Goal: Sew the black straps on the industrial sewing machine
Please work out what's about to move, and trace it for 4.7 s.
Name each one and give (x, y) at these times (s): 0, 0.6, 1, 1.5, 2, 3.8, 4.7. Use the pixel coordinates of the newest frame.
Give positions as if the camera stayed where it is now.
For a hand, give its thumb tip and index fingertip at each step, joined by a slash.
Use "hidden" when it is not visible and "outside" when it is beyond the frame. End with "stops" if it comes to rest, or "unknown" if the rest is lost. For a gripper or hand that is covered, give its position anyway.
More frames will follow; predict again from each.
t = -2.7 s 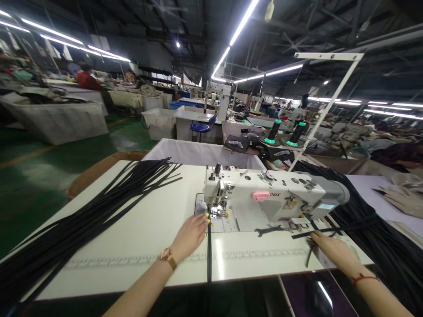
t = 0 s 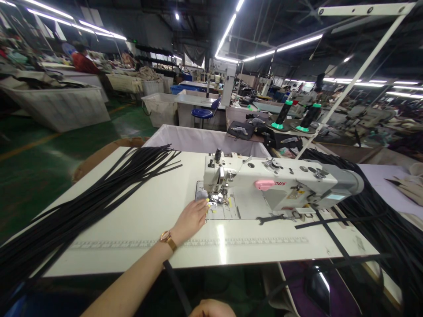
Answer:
black strap: hidden (203, 263) (213, 231) (210, 230) (210, 236) (209, 225) (210, 242)
small thread snips: hidden (220, 285) (219, 237) (214, 228) (214, 224) (212, 238) (203, 202)
left hand: (205, 213)/(212, 207) (205, 213)/(212, 207) (201, 208)/(207, 202) (205, 213)/(211, 207) (205, 212)/(211, 206) (198, 186)/(197, 188) (194, 190)/(192, 194)

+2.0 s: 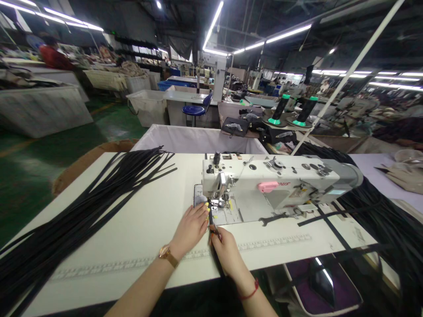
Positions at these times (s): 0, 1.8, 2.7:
black strap: (213, 244) (212, 234) (214, 253)
small thread snips: (217, 232) (216, 251) (203, 209)
left hand: (206, 220)/(212, 211) (197, 191)/(195, 193) (192, 197)/(191, 200)
right hand: (215, 235)/(207, 236) (217, 241)/(213, 250) (199, 199)/(198, 205)

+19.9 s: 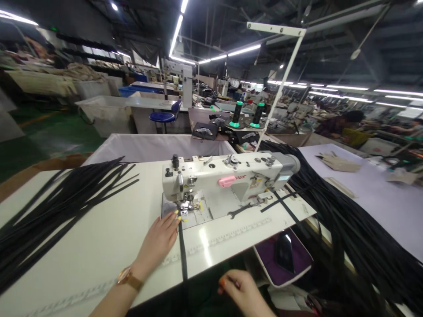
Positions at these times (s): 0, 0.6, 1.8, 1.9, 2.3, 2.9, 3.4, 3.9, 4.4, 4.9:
black strap: (278, 201) (277, 204) hidden hidden hidden (166, 265) (176, 244) (175, 250) stops
small thread snips: (234, 283) hidden hidden hidden hidden hidden (187, 228) (184, 227) (185, 227) (186, 230)
right hand: (230, 267)/(229, 281) (282, 203)/(277, 204) unknown

